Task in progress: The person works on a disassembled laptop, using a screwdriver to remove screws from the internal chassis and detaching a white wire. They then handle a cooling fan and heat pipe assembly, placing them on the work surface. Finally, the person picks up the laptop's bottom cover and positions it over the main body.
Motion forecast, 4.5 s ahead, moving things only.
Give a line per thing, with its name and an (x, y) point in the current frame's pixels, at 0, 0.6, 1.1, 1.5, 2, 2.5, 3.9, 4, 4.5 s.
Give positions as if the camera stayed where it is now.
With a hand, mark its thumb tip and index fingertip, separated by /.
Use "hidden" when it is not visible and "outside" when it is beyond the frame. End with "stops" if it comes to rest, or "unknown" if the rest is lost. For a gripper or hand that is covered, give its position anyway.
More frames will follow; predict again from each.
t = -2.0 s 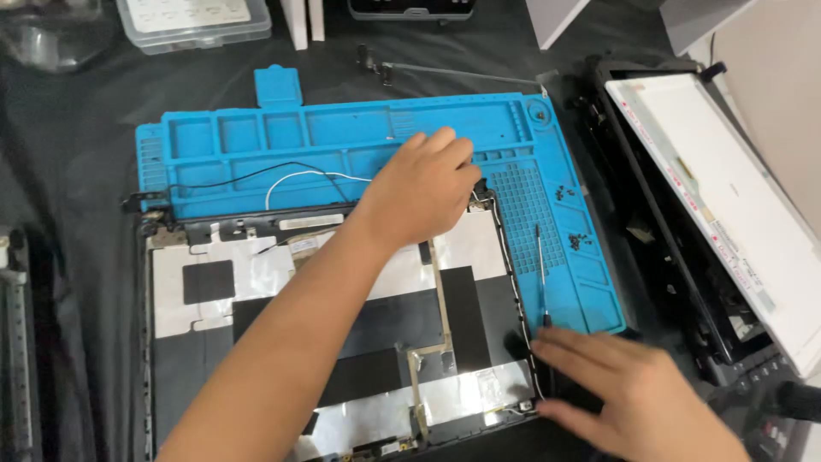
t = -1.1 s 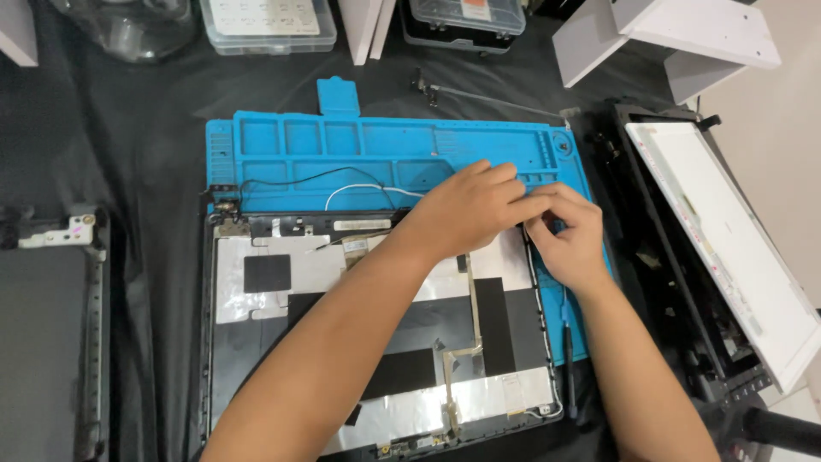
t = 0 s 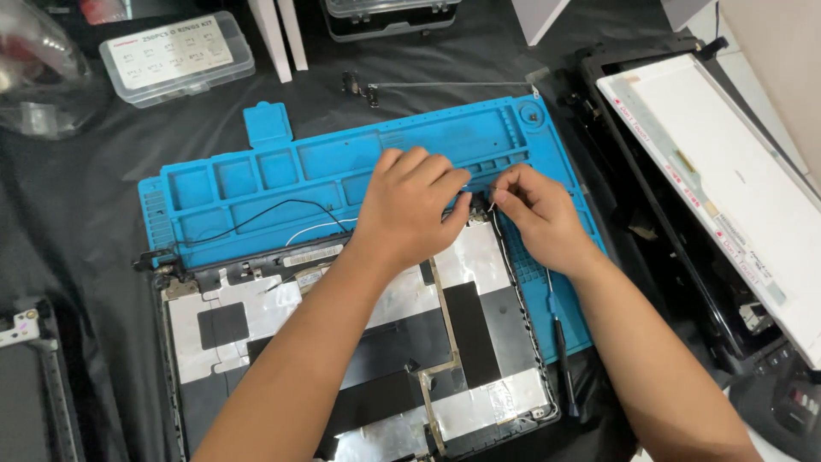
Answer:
thin white wire: (493, 205) (496, 202) (503, 186) (505, 186) (482, 197) (489, 201) (499, 208) stops
left hand: (462, 196)/(461, 183) (471, 212)/(489, 177) (467, 199)/(507, 185) (473, 205)/(496, 184) (461, 187)/(474, 176) (464, 185)/(480, 168) (503, 287)/(482, 262) stops
right hand: (497, 195)/(498, 196) (503, 190)/(502, 191) (509, 186)/(509, 183) (503, 195)/(503, 191) (494, 233)/(493, 221) (499, 243)/(500, 240) (505, 274)/(503, 258) (506, 277)/(502, 261) (502, 271)/(505, 267)

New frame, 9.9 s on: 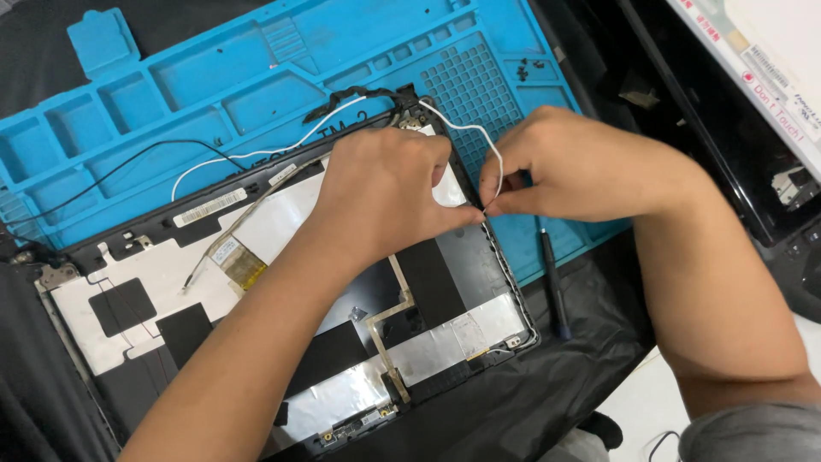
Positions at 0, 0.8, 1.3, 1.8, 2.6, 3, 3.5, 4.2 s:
left hand: (475, 226)/(422, 188) (474, 226)/(420, 188) (480, 226)/(425, 184) (479, 232)/(424, 189) (484, 237)/(427, 184) (485, 243)/(432, 184) (485, 250)/(438, 193) (491, 279)/(445, 201)
right hand: (497, 210)/(487, 206) (495, 214)/(491, 207) (489, 217)/(481, 208) (490, 220)/(480, 212) (497, 245)/(487, 232) (498, 240)/(495, 239) (498, 254)/(496, 246) (497, 249)/(500, 226)

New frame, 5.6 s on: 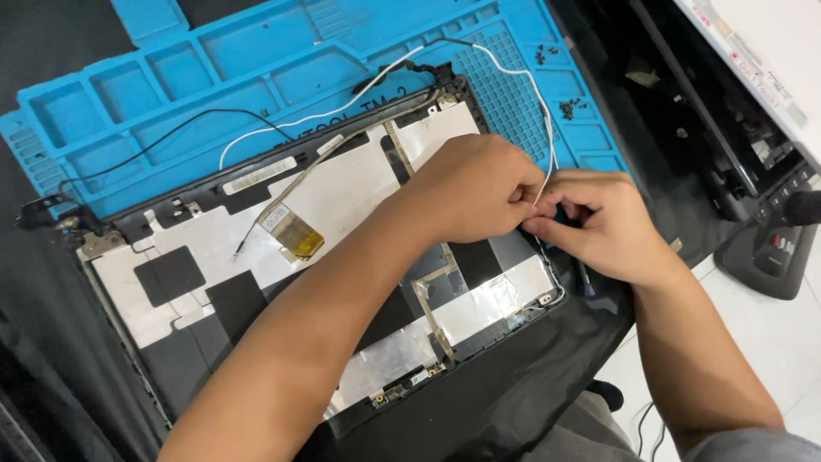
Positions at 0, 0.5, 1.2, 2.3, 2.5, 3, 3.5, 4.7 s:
thin white wire: (500, 69) (508, 74) (508, 85) (518, 97) (516, 149) (496, 128) (490, 132) (505, 98)
left hand: (525, 211)/(515, 209) (523, 249)/(494, 215) (526, 246)/(499, 206) (532, 257)/(503, 205) (539, 251)/(525, 215) (532, 235)/(534, 219) (556, 231)/(537, 221) (551, 158)/(527, 161)
right hand: (531, 226)/(539, 214) (530, 226)/(533, 217) (538, 243)/(541, 228) (536, 231)/(542, 220) (544, 226)/(548, 215) (549, 215)/(560, 208) (548, 224)/(563, 216) (537, 260)/(542, 260)

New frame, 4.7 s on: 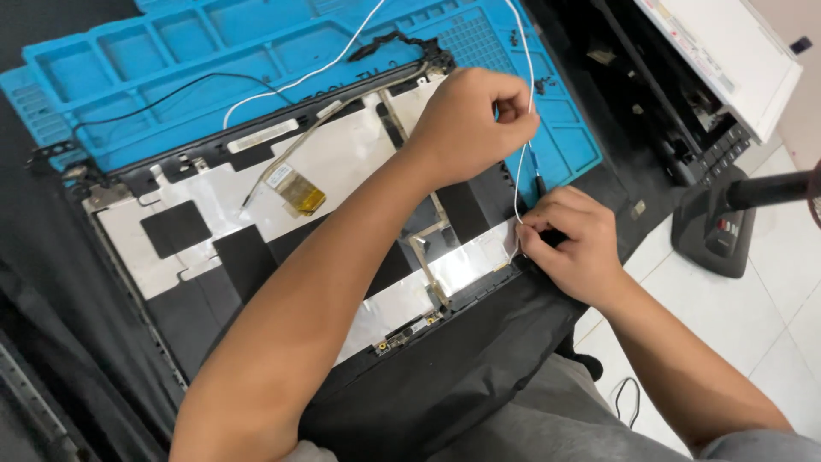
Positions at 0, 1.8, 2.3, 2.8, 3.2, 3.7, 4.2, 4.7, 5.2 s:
thin white wire: (516, 13) (482, 50) stops
black and blue screwdriver: (539, 182) (588, 159) (490, 132) (325, 85) (80, 16) (83, 50) (30, 93) outside outside
left hand: (538, 122)/(515, 127) (148, 163)/(108, 111) (162, 192)/(134, 98) (168, 175)/(124, 93) (145, 171)/(134, 113) (165, 185)/(139, 128) (156, 182)/(130, 124) (146, 177)/(119, 116) (130, 185)/(99, 123)
right hand: (522, 227)/(527, 227) (606, 219)/(567, 203) unknown

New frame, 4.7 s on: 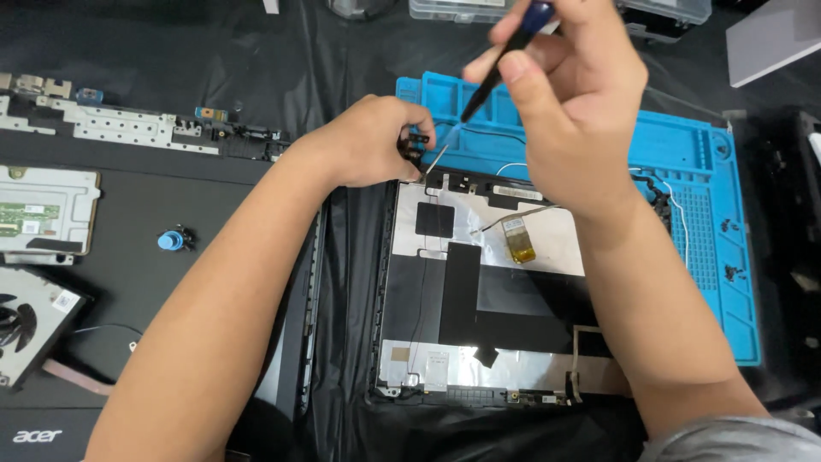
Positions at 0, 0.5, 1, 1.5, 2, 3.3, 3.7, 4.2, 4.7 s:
black and blue screwdriver: (482, 92) (467, 115) (478, 100) (464, 117) (466, 112) (473, 101) (523, 70) (733, 64) outside
tiny black screw: hidden hidden hidden (437, 190) (435, 196) (434, 183) (446, 166) (556, 144) outside
left hand: (414, 180)/(424, 144) (409, 179)/(418, 143) (407, 181)/(416, 145) (402, 168)/(410, 137) (402, 169)/(409, 135) (398, 132)/(417, 124) (423, 171)/(422, 148) (421, 157)/(412, 150) (478, 144)/(476, 136)
right hand: (503, 56)/outside (471, 92)/(501, 6) (482, 79)/outside (461, 94)/(495, 10) (447, 107)/(470, 12) (480, 71)/outside (552, 25)/outside outside outside

